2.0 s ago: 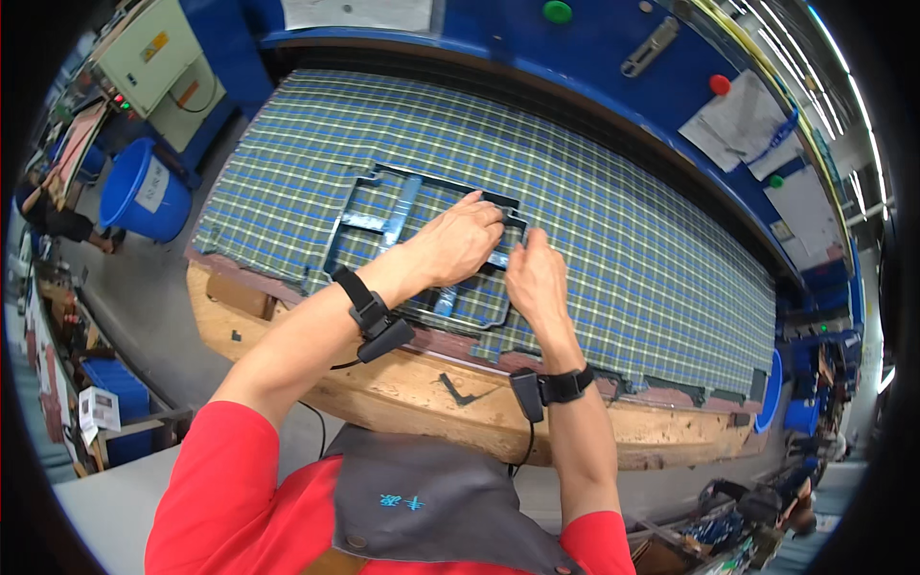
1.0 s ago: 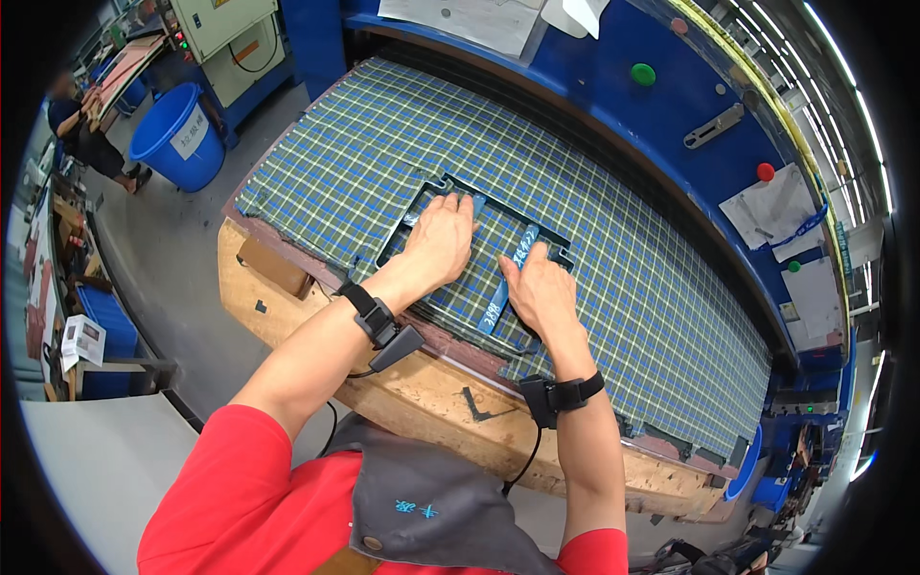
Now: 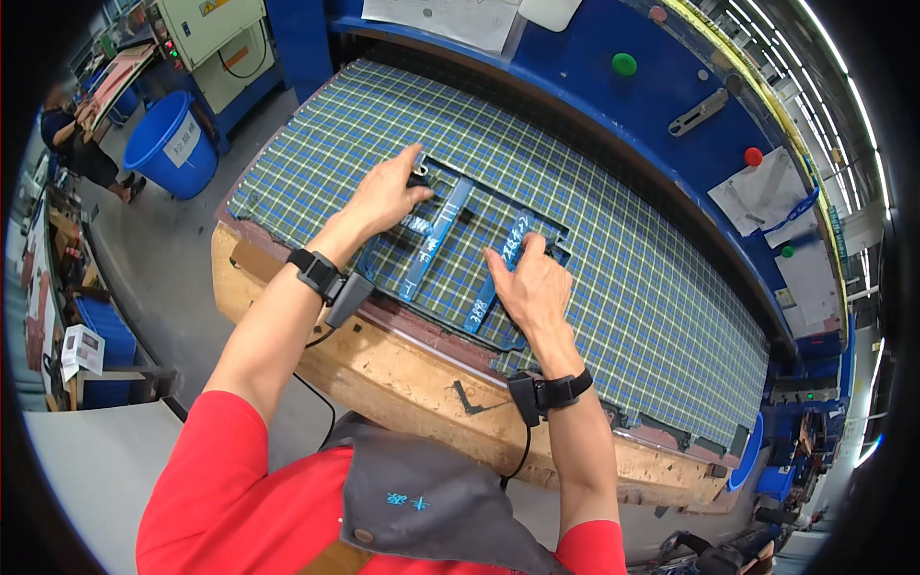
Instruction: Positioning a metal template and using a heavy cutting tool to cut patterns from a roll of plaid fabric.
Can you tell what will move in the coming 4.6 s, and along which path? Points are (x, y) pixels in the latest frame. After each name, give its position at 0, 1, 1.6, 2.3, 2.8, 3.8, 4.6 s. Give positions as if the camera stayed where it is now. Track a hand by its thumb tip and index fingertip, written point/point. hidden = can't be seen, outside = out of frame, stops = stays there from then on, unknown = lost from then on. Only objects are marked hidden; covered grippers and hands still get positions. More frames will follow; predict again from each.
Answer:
blue metal cutting die: (463, 256) (569, 302) (589, 371) (645, 326) (661, 339) (599, 317) (600, 322)
left hand: (427, 192)/(418, 144) (521, 280)/(524, 271) (566, 322)/(568, 321) (489, 372)/(511, 322) (493, 383)/(520, 331) (520, 357)/(530, 315) (515, 370)/(535, 318)
right hand: (489, 255)/(527, 251) (596, 359)/(635, 354) (614, 366)/(611, 323) (667, 341)/(680, 331) (679, 358)/(692, 356) (629, 336)/(645, 331) (626, 340)/(642, 335)

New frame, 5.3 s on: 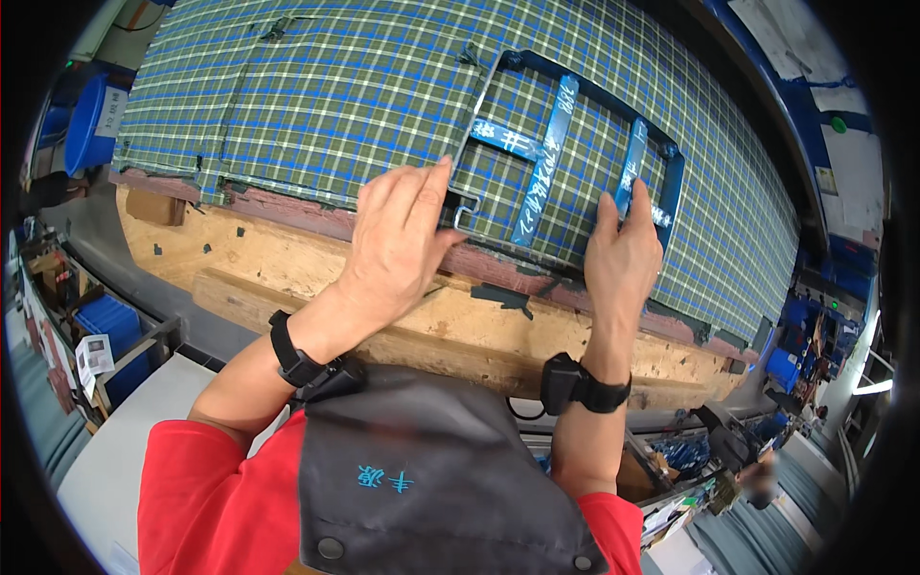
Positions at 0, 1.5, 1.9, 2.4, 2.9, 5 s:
blue metal cutting die: (569, 165) (564, 170) (560, 168) (554, 166) (572, 176) (567, 185)
left hand: (442, 234)/(455, 158) (417, 198)/(402, 131) (416, 200)/(398, 129) (377, 224)/(399, 142) (437, 237)/(433, 138) (421, 244)/(426, 162)
right hand: (613, 198)/(642, 189) (664, 204)/(671, 168) (663, 200)/(670, 162) (663, 205)/(674, 180) (662, 222)/(677, 196) (655, 238)/(672, 204)

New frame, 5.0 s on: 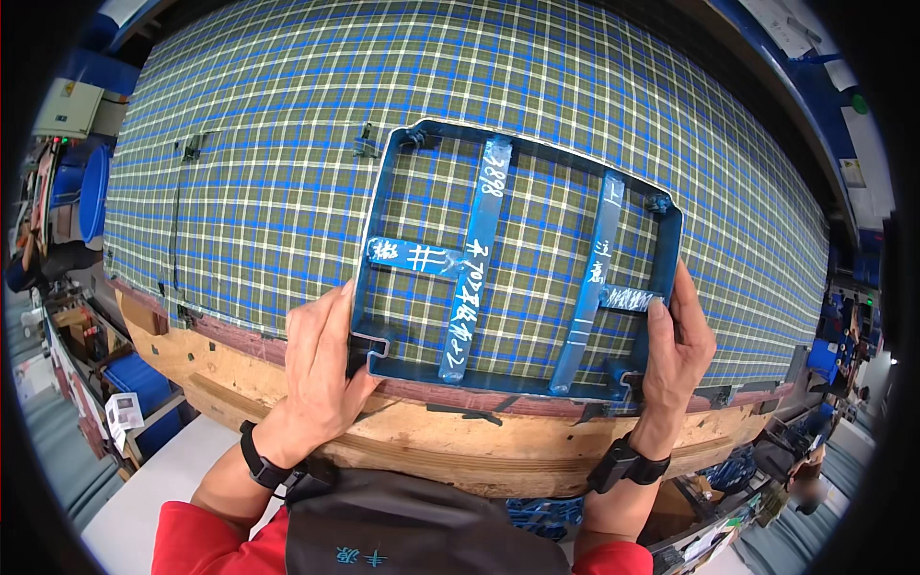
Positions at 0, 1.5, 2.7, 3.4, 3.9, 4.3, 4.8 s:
blue metal cutting die: (529, 270) (516, 265) (531, 277) (532, 280) (517, 274) (517, 259) (504, 263)
left hand: (377, 353)/(351, 283) (364, 352)/(337, 280) (381, 371)/(347, 298) (372, 374)/(342, 304) (358, 370)/(330, 291) (360, 346)/(332, 269) (354, 342)/(322, 272)
right hand: (654, 305)/(673, 258) (644, 300)/(661, 250) (667, 322)/(685, 276) (666, 325)/(687, 282) (645, 317)/(667, 266) (639, 298)/(665, 249) (628, 290)/(651, 247)

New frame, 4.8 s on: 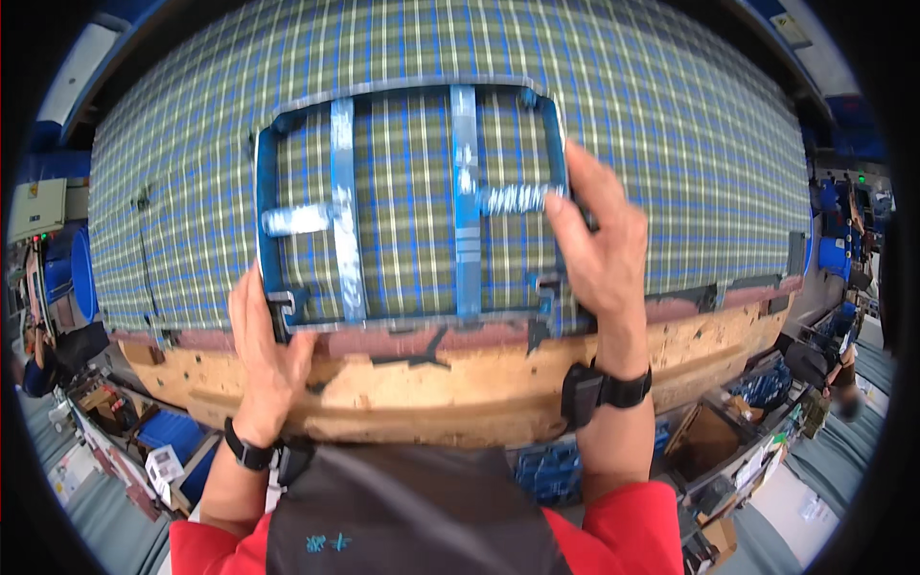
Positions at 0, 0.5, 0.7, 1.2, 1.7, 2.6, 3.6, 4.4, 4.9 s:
blue metal cutting die: (405, 204) (397, 184) (395, 186) (389, 188) (409, 201) (408, 190) (426, 204) (443, 227) (443, 227)
wooden sliding press table: (438, 391) (438, 391) (438, 391) (438, 391) (438, 391) (438, 391) (438, 391) (397, 373) (406, 359)
green and blue plaid fabric: (431, 158) (431, 158) (431, 158) (431, 158) (431, 158) (431, 158) (431, 158) (331, 182) (349, 184)
left hand: (308, 318)/(257, 261) (308, 292)/(252, 237) (303, 291)/(246, 240) (299, 289)/(242, 237) (306, 308)/(256, 237) (315, 295)/(252, 236) (336, 340)/(332, 316) (334, 383)/(330, 368) (354, 375)/(348, 375)
right hand: (551, 197)/(566, 146) (548, 173)/(557, 126) (547, 170)/(558, 126) (554, 165)/(552, 112) (577, 162)/(588, 119) (559, 167)/(564, 122) (578, 184)/(587, 139) (676, 306)/(672, 298) (662, 317)/(663, 312)

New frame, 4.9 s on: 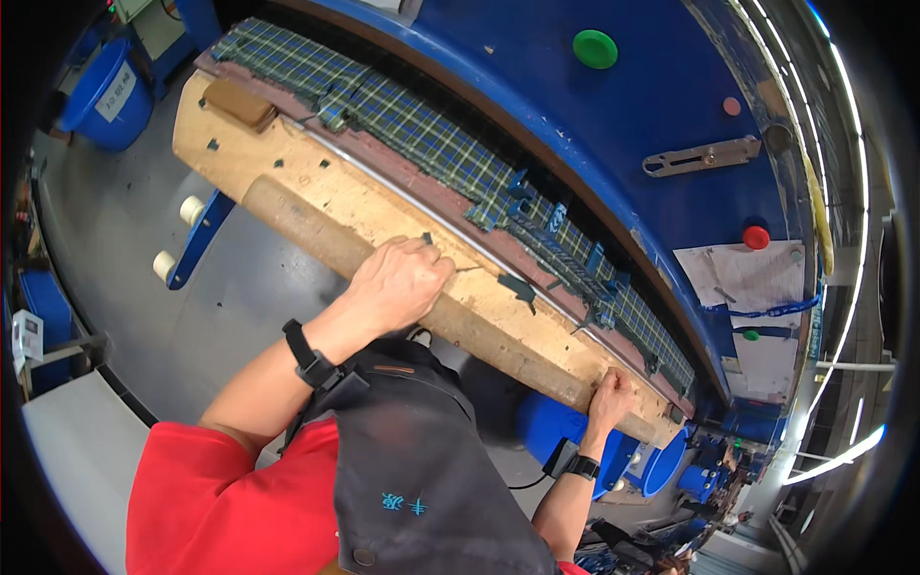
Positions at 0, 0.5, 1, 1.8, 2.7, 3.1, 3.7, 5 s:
wooden sliding press table: (474, 295) (474, 290) (473, 334) (467, 344) (505, 272) (535, 256) (548, 264) (518, 271)
green and blue plaid fabric: (474, 172) (479, 173) (483, 176) (484, 188) (525, 203) hidden hidden hidden
left hand: (439, 277)/(432, 275) (438, 270)/(432, 269) (469, 191)/(498, 165) (451, 227)/(493, 197) (415, 195)/(399, 201) (439, 127)/(421, 142) (432, 125)/(407, 147) (438, 168)/(414, 174)
right hand: (612, 370)/(610, 371) (612, 366)/(609, 368) (610, 385)/(606, 387) (608, 387)/(604, 391) (615, 327)/(612, 329) (651, 298)/(640, 307) (662, 329)/(655, 337) (635, 346)/(632, 356)

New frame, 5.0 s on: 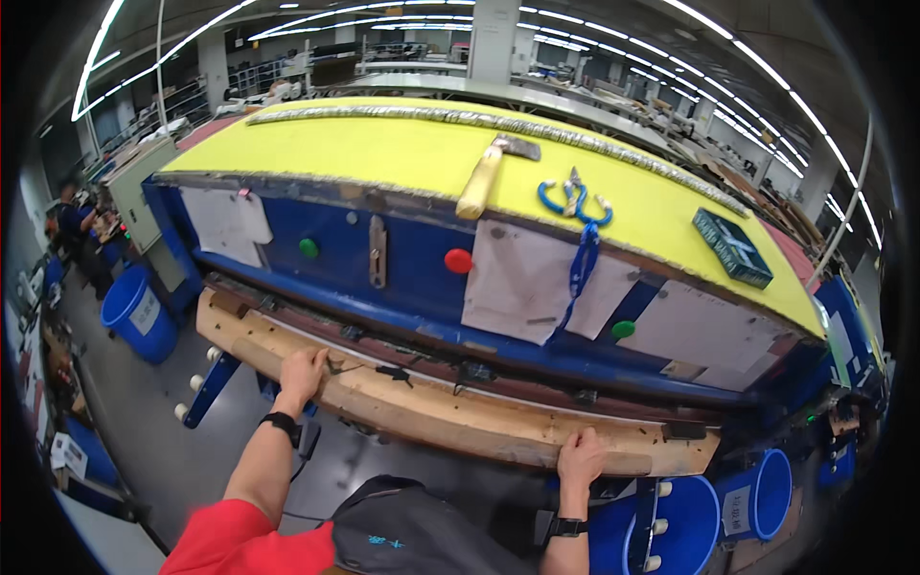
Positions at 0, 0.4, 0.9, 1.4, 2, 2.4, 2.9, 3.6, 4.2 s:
yellow-handled hammer: (487, 172) (487, 172) (487, 172) (487, 172) (511, 117) (499, 161) (555, 320) (539, 495) (535, 484)
wooden sliding press table: (431, 410) (416, 427) (402, 441) (389, 430) stops
green and blue plaid fabric: hidden (428, 346) (439, 346) (441, 331) stops
left hand: (325, 350)/(319, 358) (316, 374)/(302, 389) (329, 380)/(318, 383) (371, 366)/(366, 350) (369, 382)/(361, 371) (364, 389)/(356, 380) (359, 369)/(354, 362) (364, 367)/(355, 360) (366, 369)/(357, 361)
right hand: (573, 433)/(575, 443) (559, 461)/(561, 469) (567, 476)/(572, 481) (598, 300)/(606, 310) (515, 113)/(526, 134) (493, 163)/(490, 173) (595, 411)/(621, 377) (536, 517)/(546, 492) (540, 519)/(550, 495)

